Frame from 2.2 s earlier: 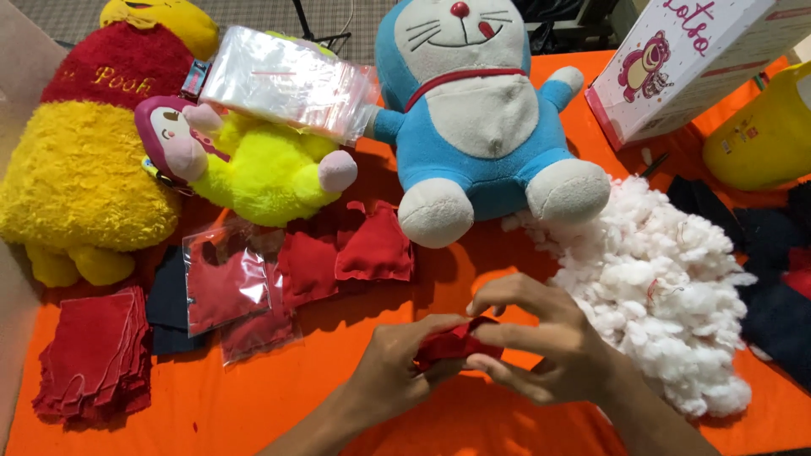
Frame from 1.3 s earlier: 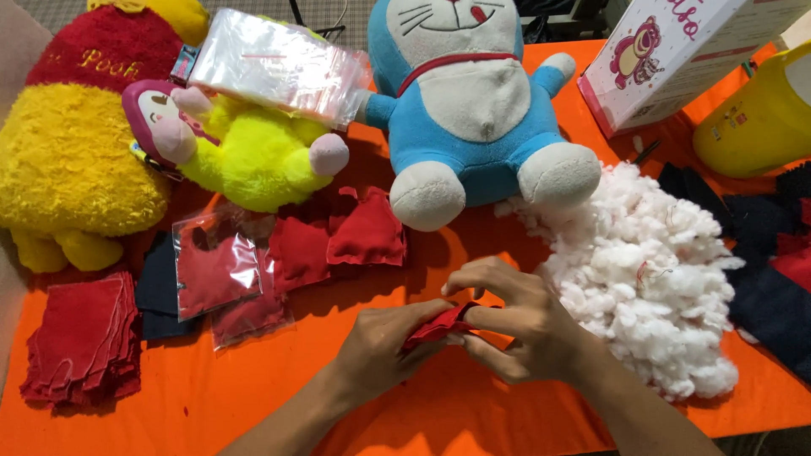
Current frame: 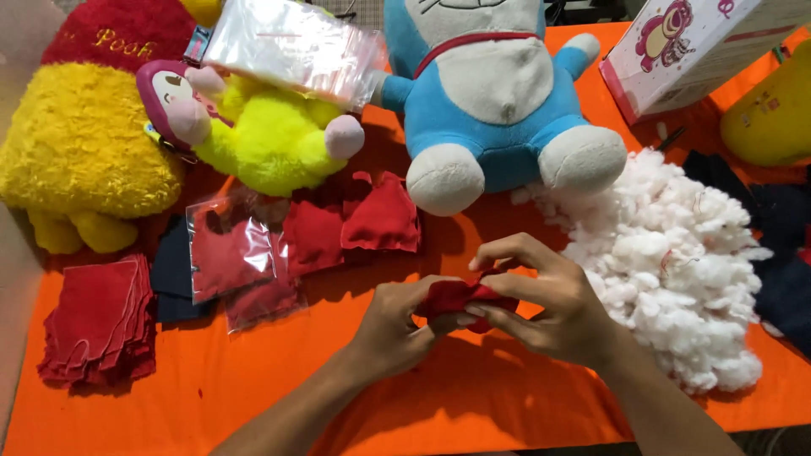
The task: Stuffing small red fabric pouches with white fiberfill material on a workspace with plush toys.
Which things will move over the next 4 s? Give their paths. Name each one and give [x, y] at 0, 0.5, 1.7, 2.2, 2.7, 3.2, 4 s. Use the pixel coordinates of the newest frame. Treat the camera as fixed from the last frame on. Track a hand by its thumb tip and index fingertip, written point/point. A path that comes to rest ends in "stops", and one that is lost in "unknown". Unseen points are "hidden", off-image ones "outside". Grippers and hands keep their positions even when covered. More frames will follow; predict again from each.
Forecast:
left hand: [468, 315]/[469, 291] [456, 301]/[463, 293] [451, 294]/[462, 277] [456, 291]/[461, 279] [461, 291]/[467, 284] [458, 286]/[453, 296] [458, 288]/[457, 296]
right hand: [477, 309]/[478, 290] [468, 314]/[462, 305] [469, 305]/[466, 298] [573, 263]/[565, 230] [560, 246]/[546, 221] [544, 257]/[526, 231] [548, 258]/[556, 271]

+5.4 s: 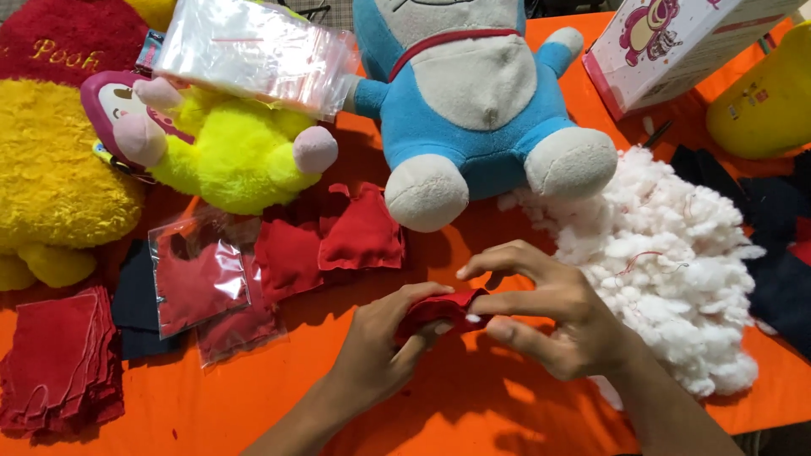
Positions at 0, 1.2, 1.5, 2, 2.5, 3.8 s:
right hand: [493, 324]/[471, 311] [462, 329]/[445, 315] [467, 314]/[465, 296] [466, 314]/[446, 312] [457, 339]/[441, 322] [469, 324]/[435, 309]

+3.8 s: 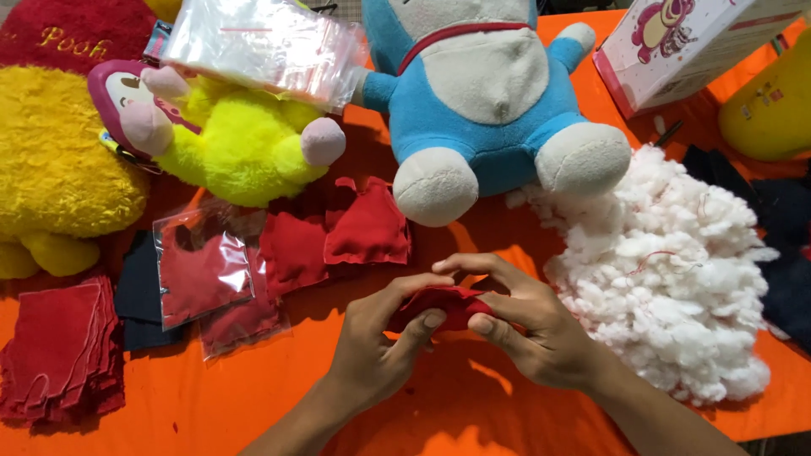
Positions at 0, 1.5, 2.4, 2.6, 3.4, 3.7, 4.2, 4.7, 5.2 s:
left hand: [437, 310]/[448, 284] [452, 320]/[464, 289] [456, 321]/[465, 288] [451, 312]/[456, 288] [447, 315]/[452, 280] [443, 321]/[450, 284] [448, 323]/[461, 294] [451, 316]/[465, 296] [444, 312]/[453, 286]
right hand: [475, 320]/[440, 305] [460, 331]/[442, 320] [467, 334]/[446, 315] [475, 322]/[472, 297] [480, 345]/[470, 310] [455, 329]/[452, 300] [462, 350]/[442, 332] [453, 339]/[443, 319] [463, 333]/[448, 310]

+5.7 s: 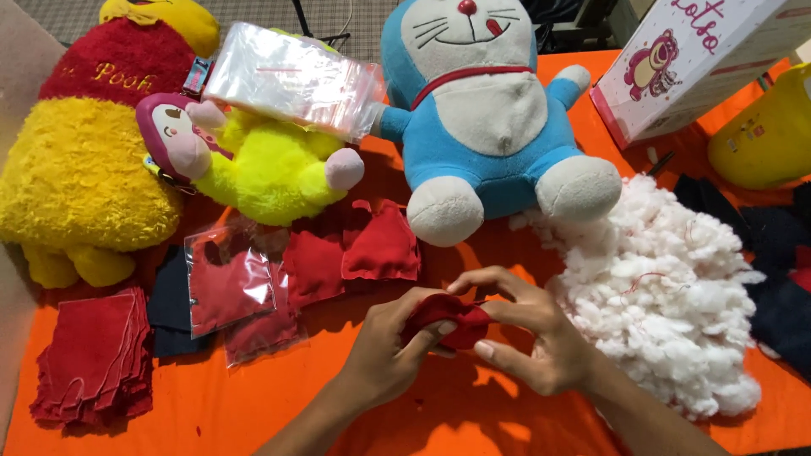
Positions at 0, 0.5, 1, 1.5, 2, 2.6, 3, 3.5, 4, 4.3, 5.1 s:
red fabric pouch: [450, 319] [448, 321] [450, 318] [452, 320] [451, 319] [453, 323] [454, 323] [472, 329] stops
left hand: [449, 322]/[459, 303] [446, 317]/[458, 302] [449, 313]/[464, 299] [439, 310]/[462, 307] [438, 307]/[462, 294] [445, 317]/[466, 303] [456, 329]/[469, 307] [466, 332]/[450, 333] [468, 333]/[440, 341] [468, 334]/[435, 343] [470, 328]/[433, 340]
right hand: [476, 343]/[453, 319] [472, 339]/[455, 315] [467, 332]/[457, 314] [458, 353]/[440, 326] [456, 353]/[442, 322] [460, 348]/[450, 334] [467, 342]/[471, 331] [522, 271]/[523, 232] [518, 260]/[537, 263] [541, 277]/[548, 264] [518, 293]/[500, 278]

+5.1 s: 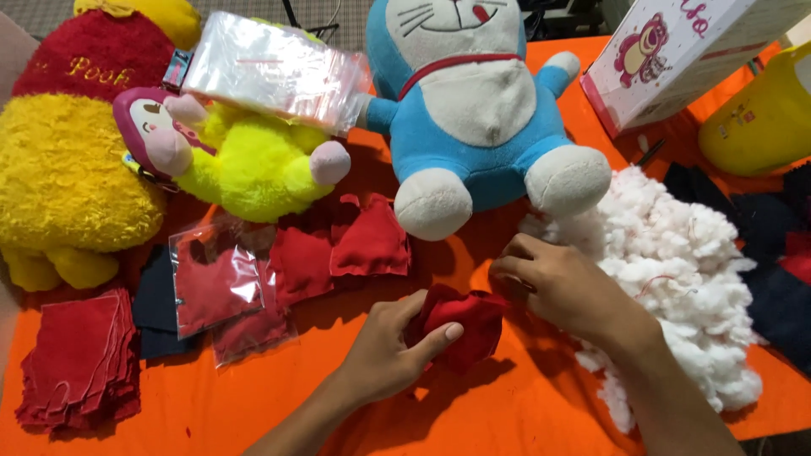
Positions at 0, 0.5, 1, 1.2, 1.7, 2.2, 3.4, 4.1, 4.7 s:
red fabric pouch: [463, 326] [464, 327] [454, 308] [449, 305] [448, 309] stops
left hand: [459, 324]/[422, 336] [459, 325]/[428, 337] [441, 312]/[449, 292] [441, 313]/[447, 285] [445, 321]/[451, 287] [449, 322]/[451, 292] [443, 315]/[450, 294] [442, 314]/[450, 293] [439, 306]/[442, 294]
right hand: [508, 286]/[489, 272] [534, 294]/[493, 280] [527, 281]/[503, 282] [513, 289]/[514, 265] [482, 325]/[472, 307] [474, 327]/[463, 310] [472, 319]/[457, 307] [465, 339]/[457, 313] [504, 278]/[497, 256]

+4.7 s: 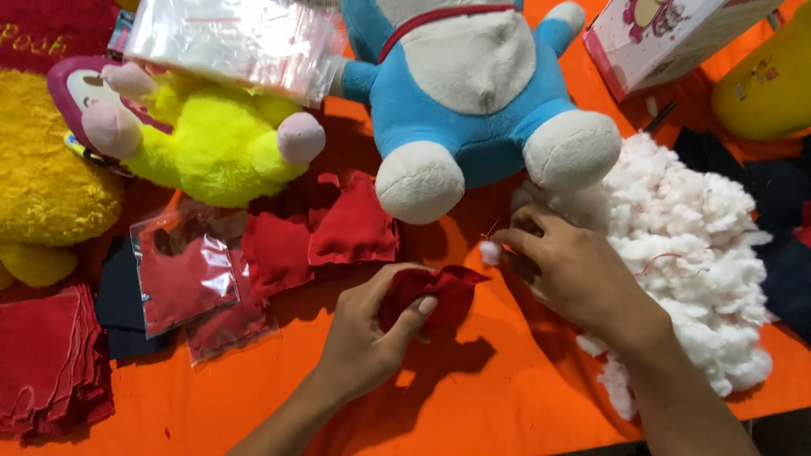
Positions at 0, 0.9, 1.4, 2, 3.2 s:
small white fiberfill tuft: [490, 252] [476, 258] [470, 279] hidden hidden
left hand: [429, 297]/[433, 281] [424, 292]/[428, 272] [432, 304]/[435, 279] [441, 316]/[447, 285] [444, 317]/[443, 284]
right hand: [501, 260]/[494, 236] [480, 277]/[486, 268] [471, 285]/[461, 257] [454, 329]/[452, 308] [466, 325]/[455, 306]

